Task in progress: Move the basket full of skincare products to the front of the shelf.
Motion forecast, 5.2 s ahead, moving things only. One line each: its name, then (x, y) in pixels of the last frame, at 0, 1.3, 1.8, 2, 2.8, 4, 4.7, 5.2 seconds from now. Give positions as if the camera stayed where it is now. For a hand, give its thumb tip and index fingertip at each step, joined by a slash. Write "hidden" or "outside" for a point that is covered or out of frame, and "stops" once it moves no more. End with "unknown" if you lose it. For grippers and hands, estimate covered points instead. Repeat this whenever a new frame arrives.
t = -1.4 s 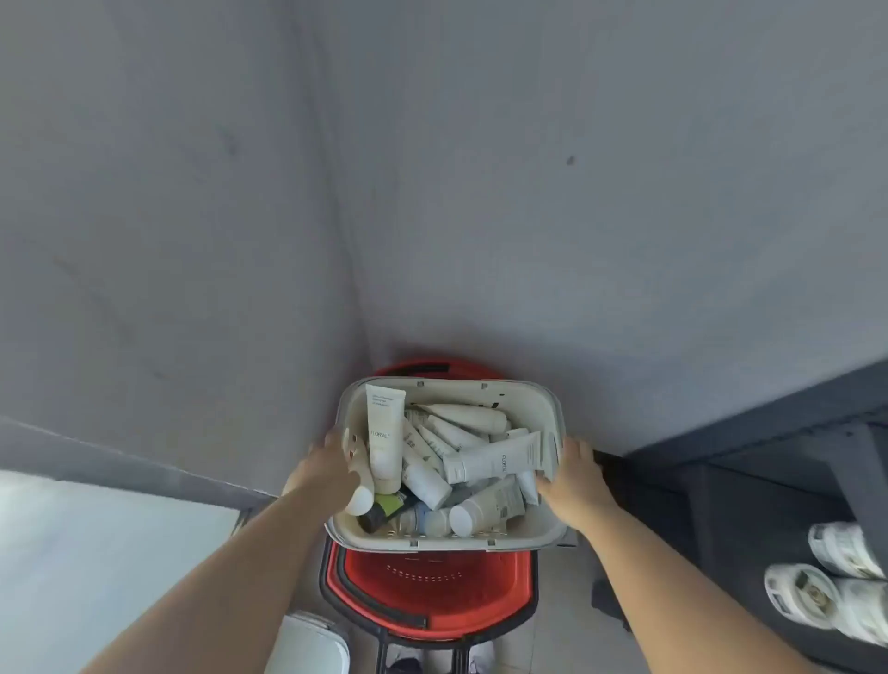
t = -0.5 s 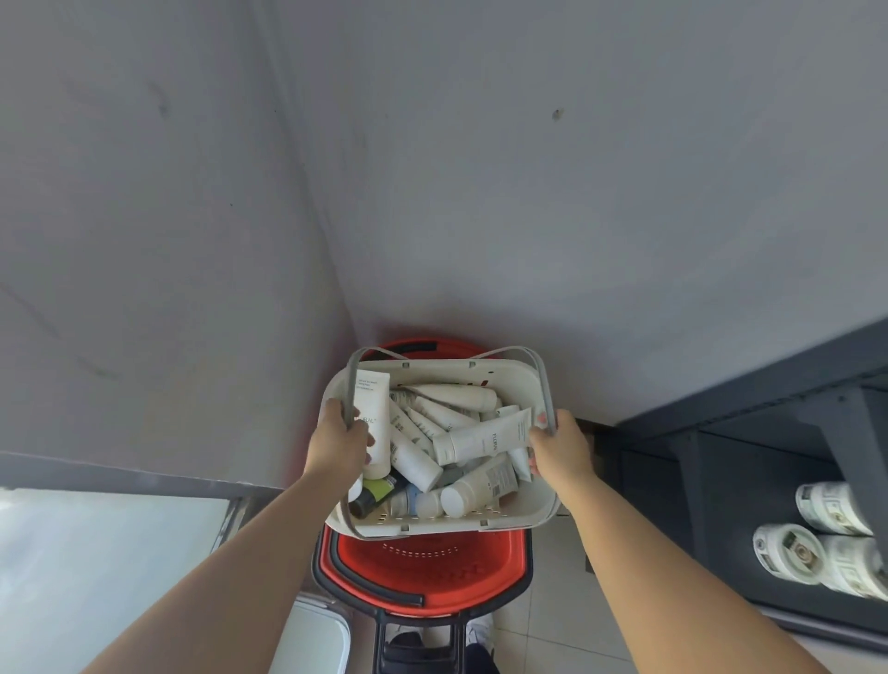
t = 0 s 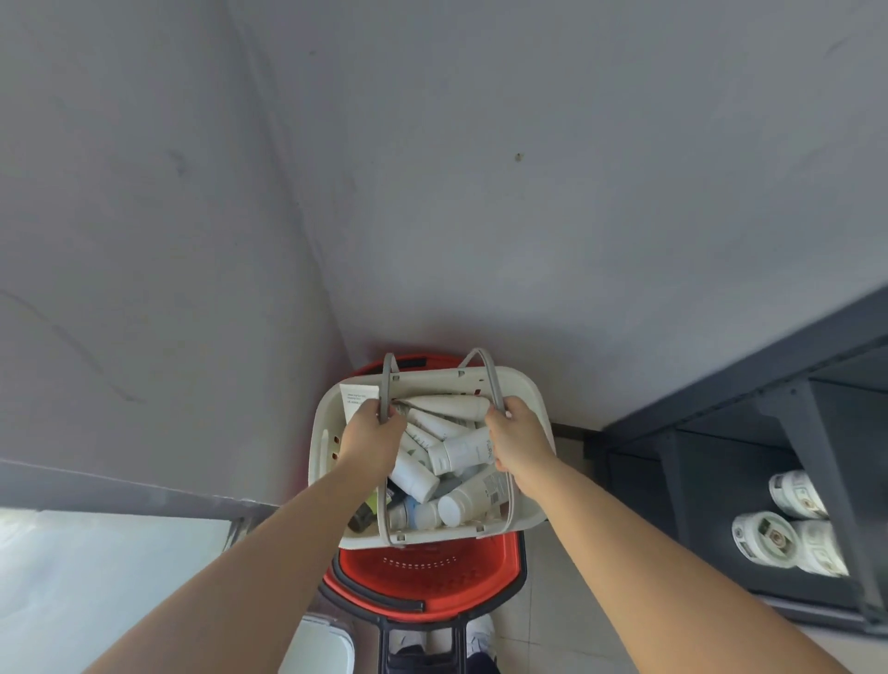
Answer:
white plastic basket with grey handles: (430, 459) outside outside outside hidden hidden hidden hidden
left hand: (395, 415)/(397, 421) outside outside outside unknown
right hand: (491, 407)/(482, 410) outside unknown

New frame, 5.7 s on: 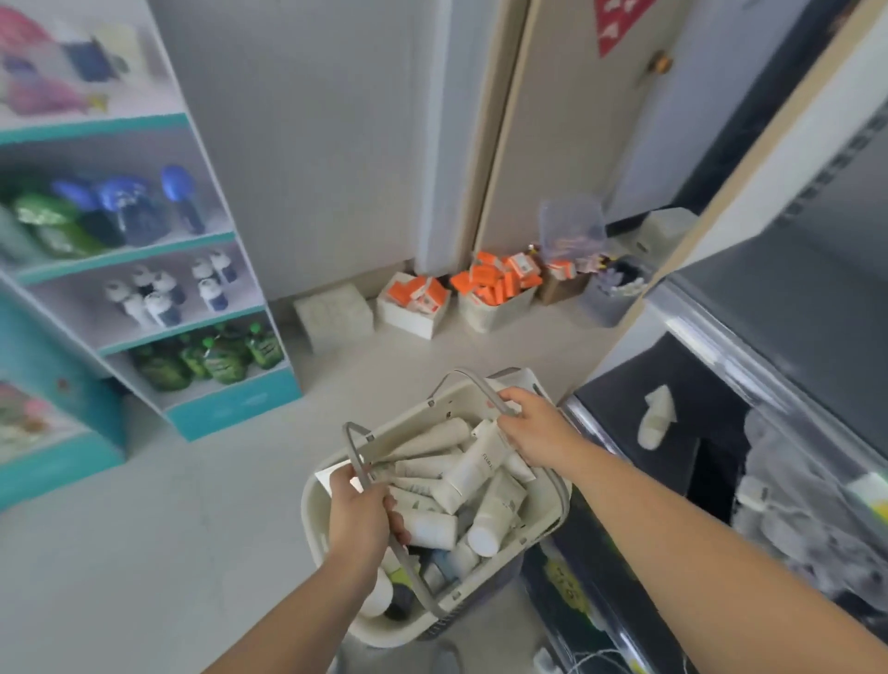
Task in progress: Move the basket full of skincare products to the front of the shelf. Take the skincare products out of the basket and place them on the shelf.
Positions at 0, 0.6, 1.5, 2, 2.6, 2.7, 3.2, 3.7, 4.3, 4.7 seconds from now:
white plastic basket with grey handles: (436, 507) (451, 501) (443, 505) (457, 490) stops
white FLORAL tube: (337, 479) (337, 479) (337, 479) (374, 488) (381, 484) (387, 468) (541, 387) outside outside outside
white FLORAL tube: (472, 468) (472, 468) (472, 468) (476, 465) (476, 453) (476, 453) (606, 405) outside outside outside
left hand: (376, 492)/(373, 461) (377, 489)/(378, 460) (328, 515)/(310, 501) (363, 488)/(346, 463) (402, 491)/(375, 478) (405, 476)/(384, 462) (555, 401)/(538, 369) outside outside outside
right hand: (507, 418)/(490, 408) (518, 412)/(504, 401) (536, 438)/(532, 420) (499, 448)/(502, 452) (454, 468)/(473, 459) (454, 468)/(475, 450) (577, 433)/(605, 387) outside outside outside

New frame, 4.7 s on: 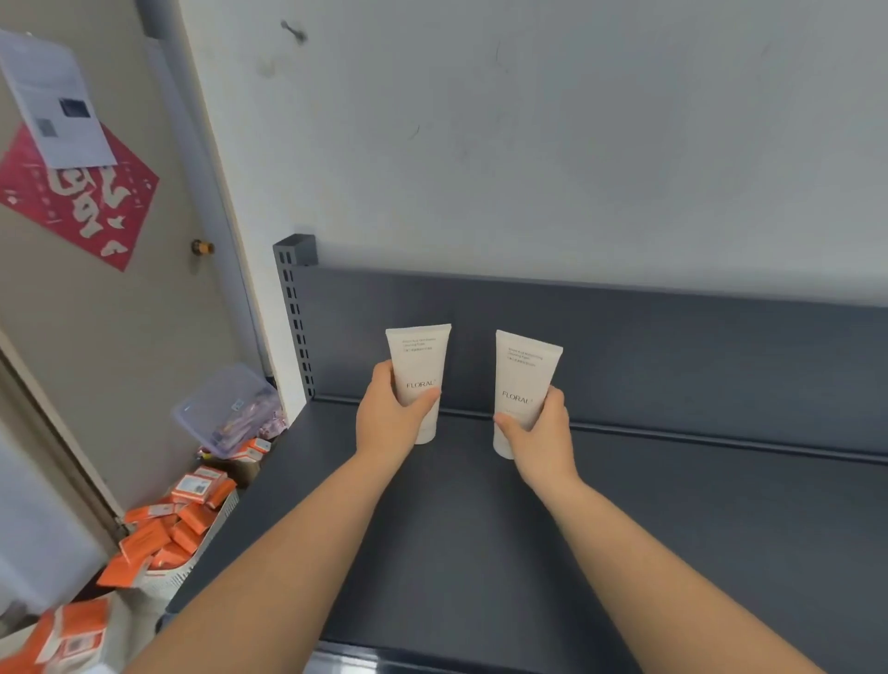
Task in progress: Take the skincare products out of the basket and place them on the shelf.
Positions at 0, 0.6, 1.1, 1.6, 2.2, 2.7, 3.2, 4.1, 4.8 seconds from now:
left hand: (435, 390)/(407, 367) (399, 485)/(354, 433) outside outside outside outside outside outside outside
right hand: (500, 416)/(529, 388) (533, 479)/(549, 441) (394, 652)/(373, 557) outside outside outside outside outside outside

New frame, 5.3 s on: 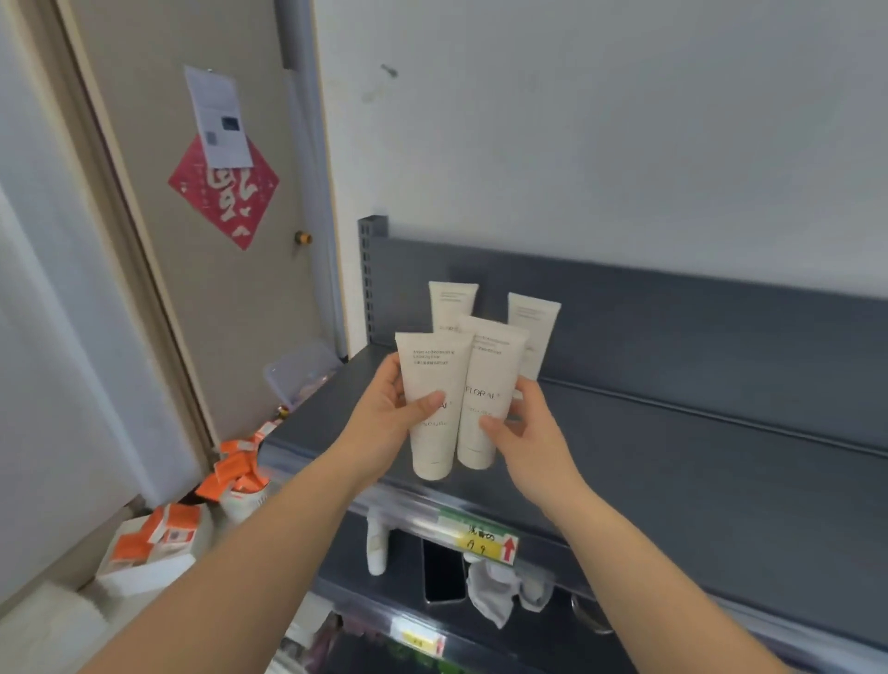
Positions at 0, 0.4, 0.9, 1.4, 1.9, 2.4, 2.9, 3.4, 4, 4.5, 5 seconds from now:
white FLORAL tube: (433, 402) (433, 374) (442, 344) (446, 325) stops
white FLORAL tube: (487, 389) (494, 380) (507, 356) (512, 340) stops
left hand: (443, 397)/(430, 360) (443, 379)/(433, 347) (452, 352)/(440, 325) (407, 418)/(401, 376) (246, 488)/(250, 435) outside outside outside outside outside outside
right hand: (485, 415)/(492, 375) (499, 412)/(510, 377) (518, 396)/(530, 362) (503, 431)/(507, 405) (352, 460)/(358, 405) (136, 605)/(134, 540) outside/(158, 657) outside outside outside outside

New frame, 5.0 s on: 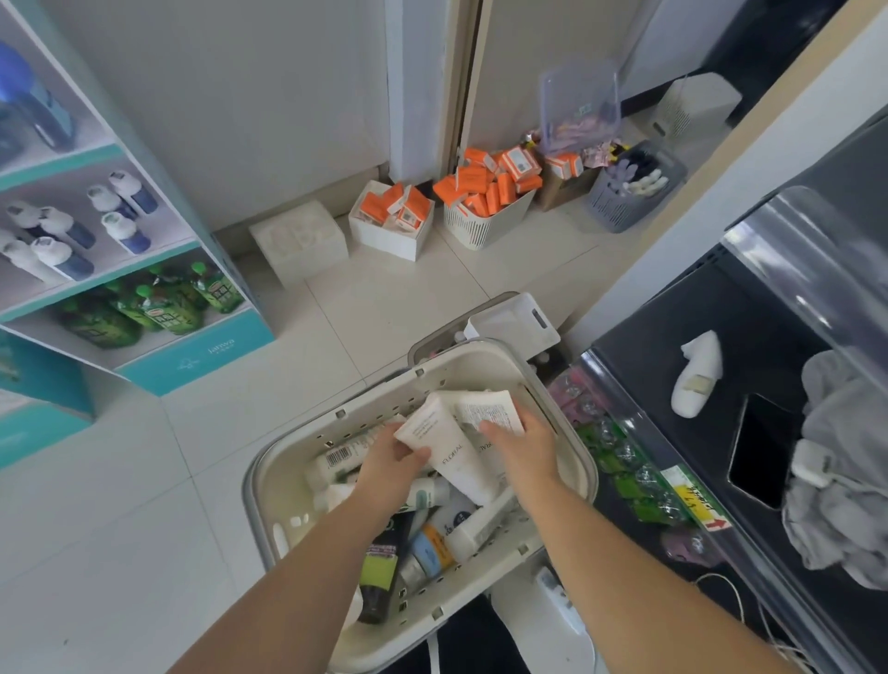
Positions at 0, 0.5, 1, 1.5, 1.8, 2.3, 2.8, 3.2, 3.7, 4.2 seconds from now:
white FLORAL tube: (448, 449) (446, 416) outside outside outside outside outside stops
white FLORAL tube: (486, 414) (550, 425) outside outside outside outside outside outside outside outside
left hand: (427, 450)/(419, 428) (421, 375)/(434, 359) outside outside outside outside outside (829, 304)/(871, 186) outside outside
right hand: (480, 423)/(490, 401) (568, 406)/(574, 379) outside outside outside outside unknown

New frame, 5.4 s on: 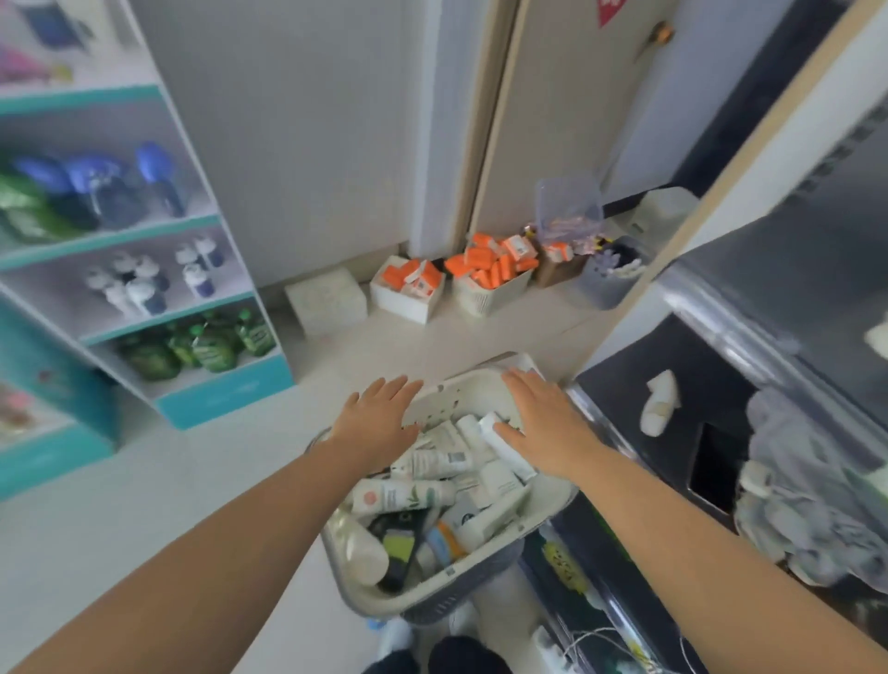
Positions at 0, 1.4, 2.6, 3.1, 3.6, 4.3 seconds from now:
white FLORAL tube: hidden (479, 456) (439, 455) (397, 472) (449, 393) (414, 402)
small white tube: hidden (439, 437) hidden (434, 434) (537, 387) (525, 447)
left hand: (418, 422)/(418, 375) (394, 505)/(390, 476) (445, 472)/(436, 447) (405, 486)/(394, 464) (449, 412)/(437, 383) (416, 417)/(406, 394)
right hand: (494, 418)/(505, 369) (486, 487)/(491, 489) (448, 402)/(447, 405) (448, 429)/(454, 438) (576, 374)/(576, 382) (552, 424)/(549, 429)

